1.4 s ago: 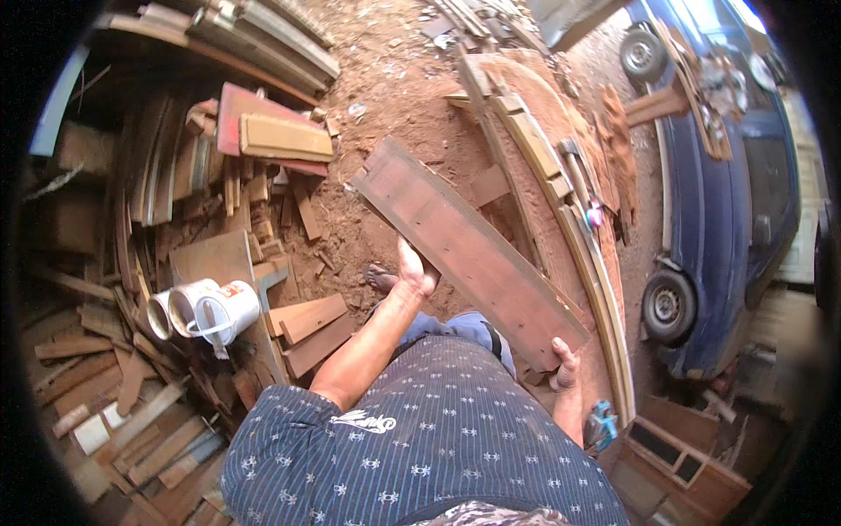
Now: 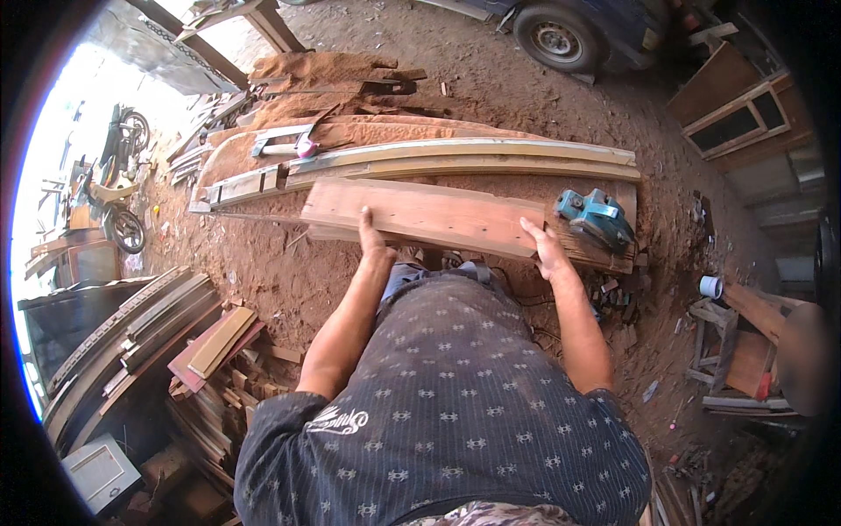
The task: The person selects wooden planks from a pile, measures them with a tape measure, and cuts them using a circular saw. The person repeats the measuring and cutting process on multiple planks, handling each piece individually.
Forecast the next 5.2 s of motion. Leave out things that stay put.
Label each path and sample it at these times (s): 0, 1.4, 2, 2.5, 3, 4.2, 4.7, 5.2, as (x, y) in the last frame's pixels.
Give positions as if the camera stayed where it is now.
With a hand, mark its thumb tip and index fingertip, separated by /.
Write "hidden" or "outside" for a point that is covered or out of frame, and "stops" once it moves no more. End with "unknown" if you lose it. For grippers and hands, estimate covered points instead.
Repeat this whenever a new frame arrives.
reddish wooden plank with nail holes: (423, 217) (355, 173) (336, 104) (382, 163) (394, 209) stops
pink and blue tape measure: (306, 147) (306, 147) (306, 147) (306, 147) (306, 147) (333, 142) (356, 146) (425, 207)
left hand: (363, 207)/(381, 207) (319, 185)/(346, 172) (281, 94)/(308, 89) (425, 134)/(421, 149) (321, 140)/(305, 141) (337, 143)/(327, 139) (361, 148)/(359, 144) (414, 206)/(426, 206)
right hand: (524, 221)/(521, 218) (492, 220)/(497, 211) (437, 141)/(455, 122) (482, 141)/(482, 142) (505, 218)/(505, 226) (507, 245)/(509, 254) (464, 217)/(473, 188) (426, 220)/(424, 198)

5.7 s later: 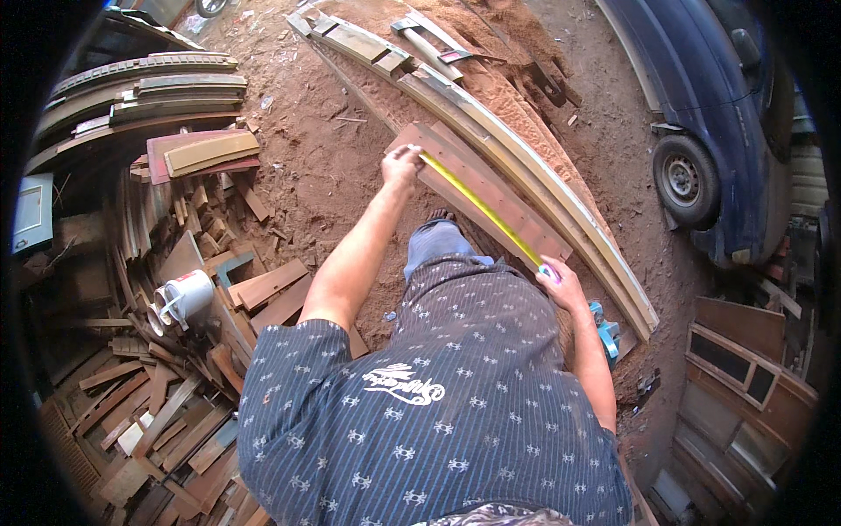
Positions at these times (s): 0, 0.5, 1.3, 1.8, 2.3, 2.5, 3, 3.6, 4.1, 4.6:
pink and blue tape measure: (548, 274) (557, 268) (573, 276) (562, 250) (594, 229) (599, 232) (598, 234) (596, 238) (585, 235) (552, 272)
left hand: (426, 150)/(420, 148) (438, 172)/(430, 170) (413, 129)/(413, 131) (414, 126)/(420, 127) (413, 129)/(414, 128) (412, 129)/(411, 128) (412, 128)/(411, 128) (415, 128)/(415, 128) (415, 128)/(415, 128) (466, 172)/(464, 154)
right hand: (539, 274)/(544, 257) (543, 272)/(546, 261) (564, 281)/(566, 272) (552, 266)/(554, 256) (560, 266)/(567, 253) (562, 265)/(570, 252) (563, 264)/(571, 249) (562, 267)/(570, 253) (559, 269)/(568, 254) (529, 286)/(539, 274)

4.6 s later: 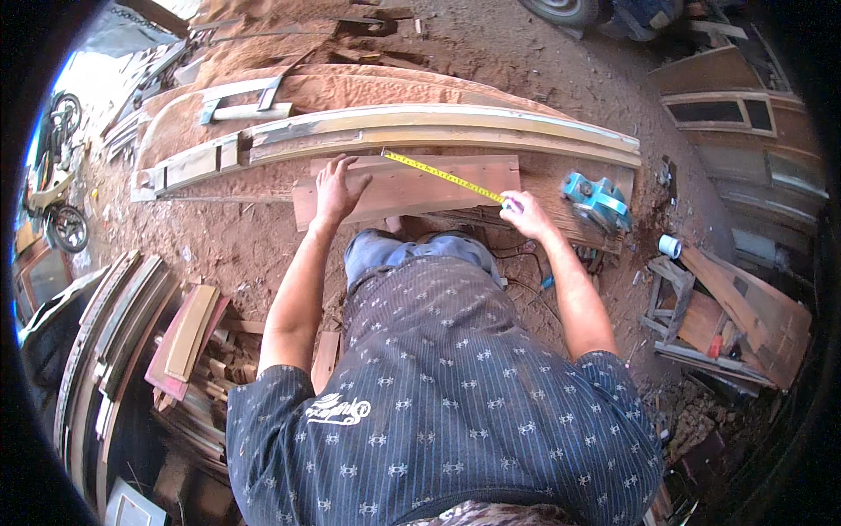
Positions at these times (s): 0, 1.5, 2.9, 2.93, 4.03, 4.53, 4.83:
reddish wooden plank with nail holes: (407, 188) (403, 218) (421, 216) (421, 216) (391, 196) (383, 177) (379, 182)
pink and blue tape measure: (513, 205) (543, 291) (544, 286) (545, 284) (522, 297) (506, 124) (501, 133)
left hand: (369, 178)/(354, 163) (367, 225)/(369, 217) (394, 221)/(398, 205) (393, 217)/(396, 202) (400, 218)/(414, 161) (392, 213)/(408, 158) (389, 214)/(404, 159)
right hand: (504, 215)/(504, 197) (542, 280)/(543, 272) (542, 276)/(544, 268) (543, 275)/(546, 267) (524, 280)/(527, 282) (487, 129)/(508, 116) (507, 140)/(526, 128)

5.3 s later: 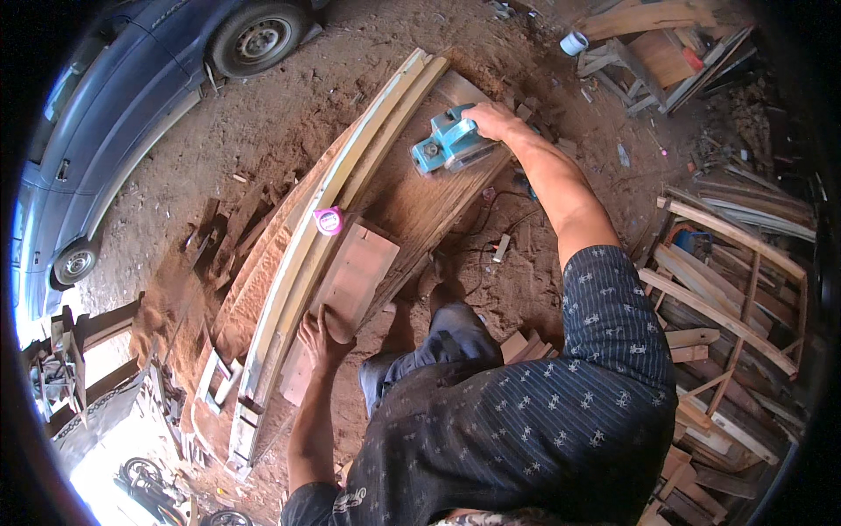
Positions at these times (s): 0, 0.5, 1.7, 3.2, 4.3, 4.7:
reddish wooden plank with nail holes: (339, 302) (340, 293) (369, 193) (359, 271) (357, 287) (348, 291)
teal electric planer: (453, 141) (477, 110) hidden (480, 112) stops
teal circular saw with silver guard: (531, 188) (531, 188) (542, 183) (456, 279) (426, 256) (413, 248)
left hand: (351, 337)/(320, 304) (371, 307)/(338, 276) (306, 288)/(277, 299) (356, 258)/(343, 256) stops
right hand: (481, 126)/(470, 118) (492, 116)/(494, 102) (532, 194)/(535, 188) (468, 305)/(469, 291) (443, 283)/(444, 272) (432, 273)/(432, 263)

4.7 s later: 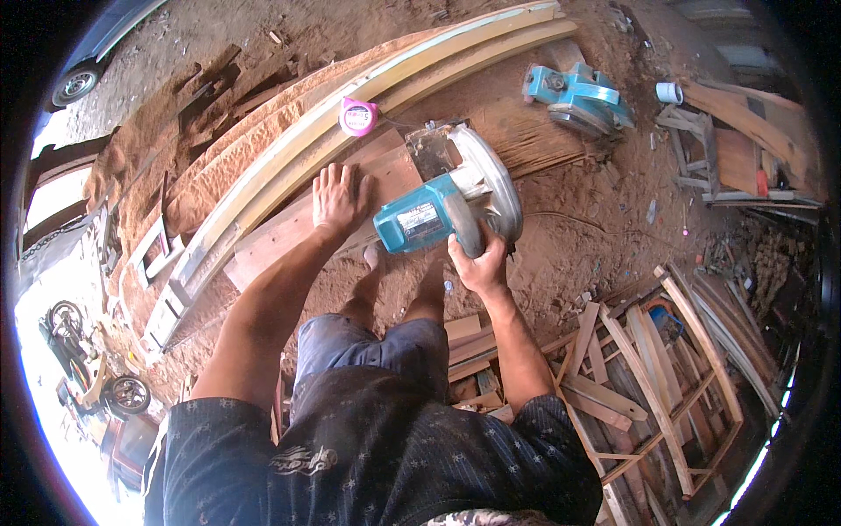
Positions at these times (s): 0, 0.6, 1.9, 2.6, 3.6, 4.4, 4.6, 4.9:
reddish wooden plank with nail holes: (336, 205) (333, 207) (391, 209) (318, 236) (304, 230) (290, 243) stops
pink and blue tape measure: (357, 116) (357, 116) (357, 116) (357, 116) (357, 116) (268, 286) (322, 200) (398, 151)
teal circular saw with silver guard: (449, 201) (436, 172) (591, 295) (601, 159) (478, 113) stops
left hand: (369, 180)/(354, 170) (366, 180)/(353, 170) (626, 169)/(602, 119) (397, 217)/(390, 140) (274, 263)/(272, 292) (257, 282)/(268, 275) (224, 293)/(232, 289) (227, 283)/(232, 283)
right hand: (452, 239)/(457, 226) (438, 202)/(444, 193) (584, 297)/(583, 300) (556, 211)/(537, 170) (372, 153)/(376, 122) (277, 294)/(276, 264) (329, 211)/(329, 184) (406, 154)/(411, 128)

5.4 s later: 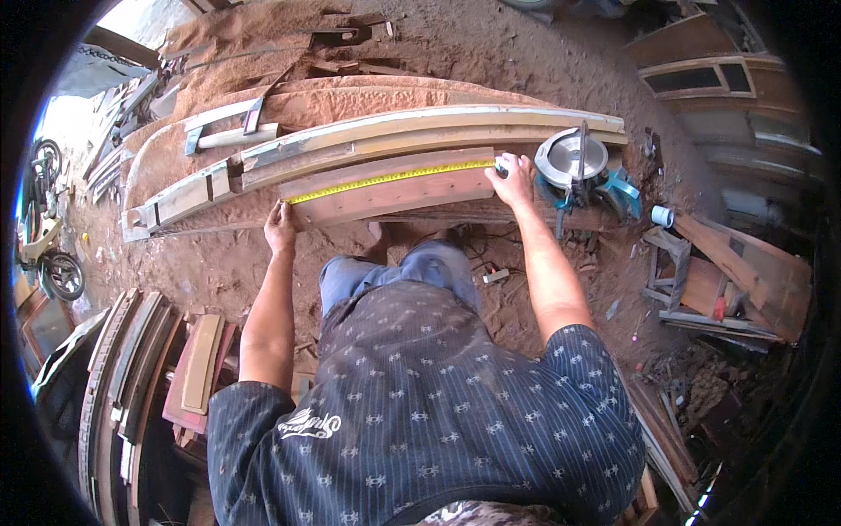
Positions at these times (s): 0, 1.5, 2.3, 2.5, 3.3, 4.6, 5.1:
reddish wooden plank with nail holes: (392, 189) (392, 189) (392, 189) (392, 189) (392, 189) (495, 194) (499, 197)
pink and blue tape measure: (503, 166) (504, 164) (394, 223) (369, 217) (242, 174) stops
teal circular saw with silver guard: (572, 167) (572, 167) (572, 167) (572, 167) (580, 170) (578, 262) (583, 242)
left hand: (287, 203)/(281, 201) (285, 203)/(280, 202) (342, 200)/(338, 191) (349, 195)/(369, 204) (328, 196)/(302, 156) (450, 222)/(468, 162) (448, 225)/(469, 164)
right hand: (487, 172)/(505, 154) (468, 184)/(507, 152) (395, 223)/(397, 209) (380, 215)/(383, 202) (557, 196)/(560, 179) (536, 297)/(542, 289) (538, 289)/(542, 284)

